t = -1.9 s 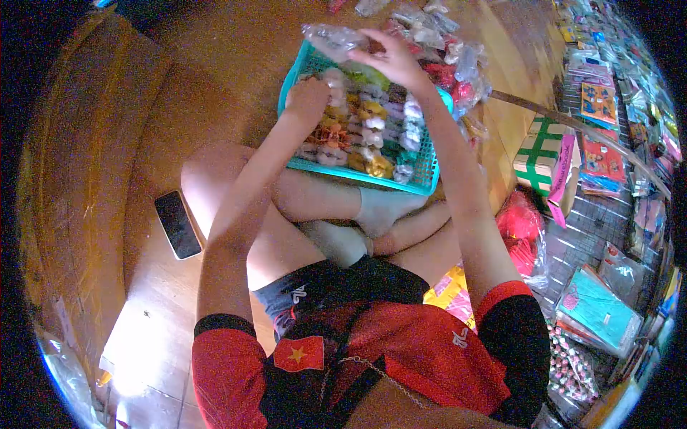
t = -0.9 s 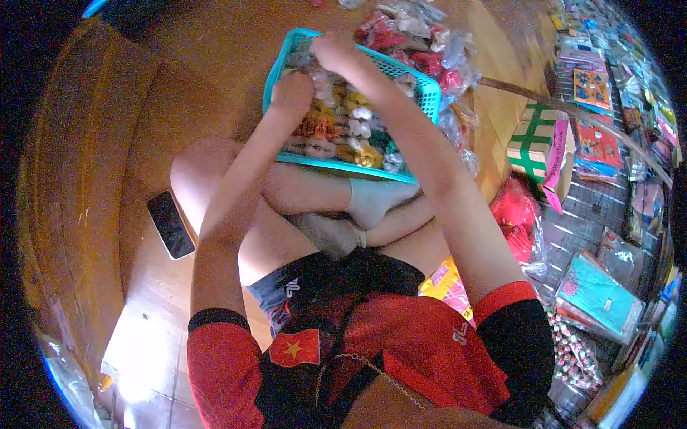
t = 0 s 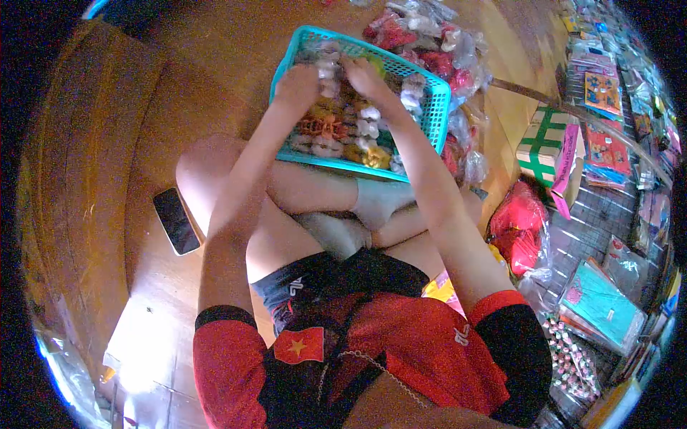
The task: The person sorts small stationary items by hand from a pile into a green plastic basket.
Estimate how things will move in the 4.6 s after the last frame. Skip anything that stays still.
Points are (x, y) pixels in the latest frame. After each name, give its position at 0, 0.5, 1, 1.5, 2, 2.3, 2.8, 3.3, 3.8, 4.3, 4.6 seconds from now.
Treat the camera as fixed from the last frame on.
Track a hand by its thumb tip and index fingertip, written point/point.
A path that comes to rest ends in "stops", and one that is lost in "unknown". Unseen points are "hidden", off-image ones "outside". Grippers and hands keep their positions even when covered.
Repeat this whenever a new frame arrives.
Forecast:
packet of white clips: hidden hidden hidden (417, 22) (402, 66) (297, 112) (292, 115) (288, 114) stops
left hand: (310, 81)/(309, 78) (333, 76)/(344, 48) (340, 71)/(342, 46) (275, 28)/(284, 25) (285, 57)/(277, 49) (289, 69)/(282, 59) (287, 68)/(280, 59) (289, 66)/(283, 58) (290, 69)/(283, 56) (284, 53)/(270, 58) (286, 42)/(277, 44)
right hand: (345, 69)/(338, 54) (355, 42)/(340, 45) (429, 9)/(431, 12) (407, 35)/(423, 31) (406, 84)/(415, 59) (298, 125)/(307, 96) (299, 117)/(304, 99) (301, 111)/(304, 100) (294, 114)/(294, 101) (292, 119)/(302, 92) (409, 60)/(420, 52)

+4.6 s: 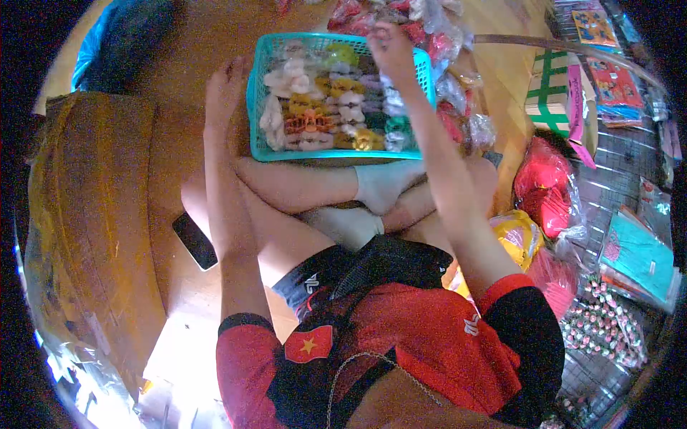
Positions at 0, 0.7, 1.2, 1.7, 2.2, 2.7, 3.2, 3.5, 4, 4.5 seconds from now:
packet of red clips: hidden (366, 22) (353, 13) (291, 118) (289, 119) (285, 120) (287, 122) (287, 114) stops
left hand: (242, 59)/(239, 62) (254, 61)/(253, 60) (254, 62)/(253, 59) (254, 65)/(252, 64) (257, 66)/(254, 64) (260, 68)/(258, 66) (257, 69)/(257, 66) (265, 81)/(265, 72) (291, 119)/(289, 112) (287, 119)/(286, 114)
right hand: (368, 37)/(378, 26) (350, 30)/(360, 13) (371, 2)/outside (286, 126)/(282, 105) (286, 125)/(275, 107) (284, 135)/(276, 103) (283, 129)/(280, 96) (349, 42)/(357, 31) (373, 20)/(368, 22) (390, 38)/(401, 26)

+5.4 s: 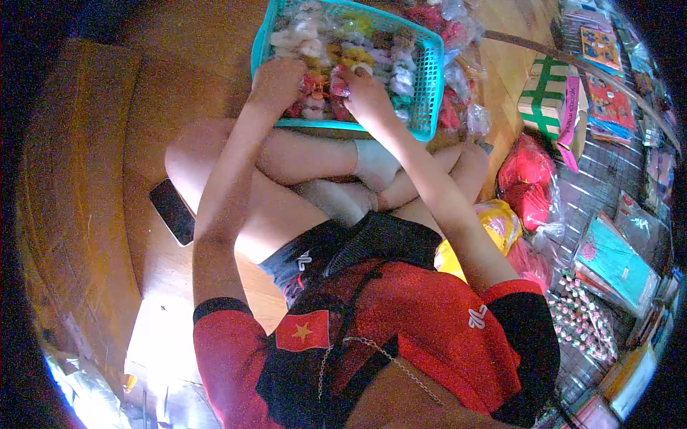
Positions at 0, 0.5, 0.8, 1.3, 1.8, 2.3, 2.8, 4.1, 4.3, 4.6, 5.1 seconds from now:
clear packet of brown clips: hidden outside outside outside outside (409, 51) (391, 83) (387, 86) stops
small clear packet of beige clips: hidden hidden outside outside outside outside outside outside outside outside (485, 17)
left hand: (294, 83)/(294, 74) (318, 96)/(334, 58) (337, 108)/(344, 73) (341, 88)/(345, 77) (333, 92)/(344, 65) (347, 88)/(356, 66) (363, 99)/(367, 73) (389, 110)/(386, 82) (396, 110)/(391, 80) (380, 101)/(383, 79) (382, 103)/(385, 79)
right hand: (347, 98)/(340, 70) (349, 89)/(350, 80) (343, 103)/(345, 79) outside outside (410, 64)/(436, 53) (382, 93)/(405, 79) (397, 87)/(397, 85) (451, 33)/(457, 30) (452, 1)/outside (482, 0)/(490, 4)

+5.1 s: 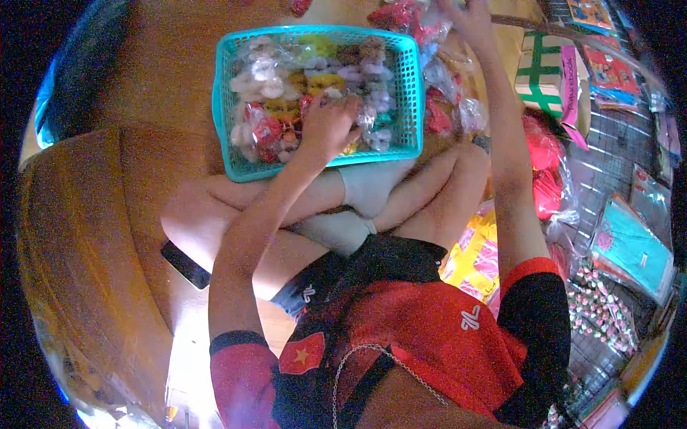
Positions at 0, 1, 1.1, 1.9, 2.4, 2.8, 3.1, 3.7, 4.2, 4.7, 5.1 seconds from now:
small clear packet of beige clips: (449, 6) (395, 116) (395, 118) (403, 128) (403, 128) hidden hidden hidden hidden hidden hidden
packet of bright pink clips: (437, 114) (437, 114) (437, 114) (437, 114) (437, 119) (430, 112) (437, 118) (402, 81) (401, 79) (396, 75) (396, 75)
packet of pale mint clips: hidden hidden hidden hidden hidden hidden hidden (435, 101) (428, 104) (429, 101) (467, 112)
left hand: (357, 130)/(354, 104) (360, 130)/(355, 106) (360, 131)/(357, 104) (355, 90)/(358, 69) (345, 130)/(350, 119) (415, 142)/(422, 115) (442, 133)/(463, 96) (404, 89)/(405, 66) (396, 87)/(400, 65) (412, 84)/(408, 65) (448, 128)/(454, 100)
right hand: outside (400, 121)/(394, 105) (403, 124)/(394, 104) (456, 144)/(479, 107) (440, 136)/(448, 124) (436, 136)/(433, 124) (438, 136)/(434, 121) (442, 110)/(437, 102) (424, 109)/(429, 92) (425, 108)/(432, 97) (461, 123)/(470, 115)

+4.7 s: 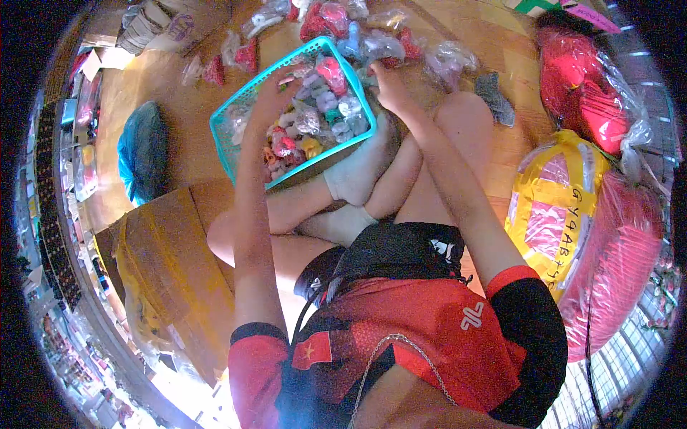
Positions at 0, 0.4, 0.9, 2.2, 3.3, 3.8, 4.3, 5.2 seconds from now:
packet of pale mint clips: (368, 75) (373, 65) (300, 75) (294, 87) (281, 102) (281, 102) hidden hidden
clear packet of lavender clips: (383, 46) (383, 46) (383, 46) (382, 43) (288, 86) (290, 87) (287, 90) (273, 99)
left hand: (304, 82)/(300, 68) (351, 94)/(340, 67) (302, 86)/(284, 66) (295, 101)/(286, 80) (273, 95)/(264, 82) (282, 97)/(268, 85) (288, 101)/(275, 84) (260, 112)/(255, 97)
right hand: (375, 83)/(372, 69) (382, 77)/(389, 63) (343, 91)/(340, 74) (386, 54)/(382, 37) (330, 99)/(325, 92) (331, 97)/(326, 94) (332, 97)/(327, 93) (338, 60)/(346, 44)

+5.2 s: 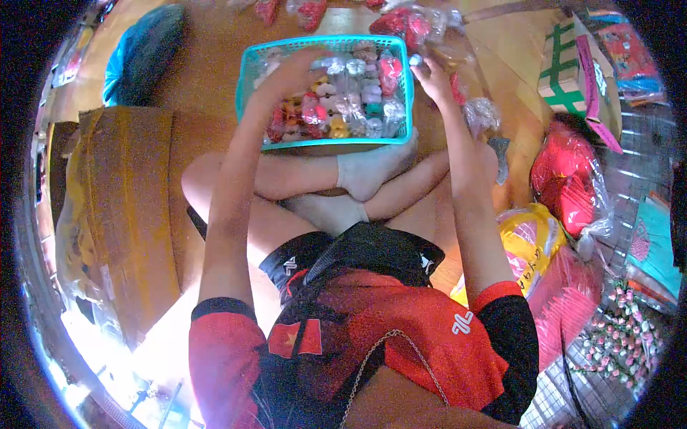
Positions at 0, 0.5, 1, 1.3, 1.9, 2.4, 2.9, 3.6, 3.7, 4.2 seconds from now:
packet of blue clips: (416, 62) (355, 77) (308, 76) (293, 65) (297, 70) (293, 71) (293, 71) hidden hidden hidden
packet of long red clips: (457, 88) (457, 88) (457, 88) (457, 88) (457, 88) (457, 88) (451, 95) (270, 66) (251, 73) (252, 75)
left hand: (327, 70)/(328, 54) (295, 109)/(295, 86) (303, 104)/(295, 81) (264, 74)/(268, 50) (266, 76)/(271, 56) (268, 82)/(268, 53) (268, 80)/(267, 52) (220, 68)/(219, 58) (221, 70)/(220, 60) (239, 75)/(240, 61)
right hand: (408, 67)/(418, 58) (372, 73)/(370, 69) (305, 89)/(315, 63) (298, 72)/(296, 47) (304, 74)/(300, 67) (319, 61)/(332, 36) (450, 102)/(459, 86) (268, 73)/(277, 37) (249, 80)/(251, 46) (263, 76)/(264, 68)

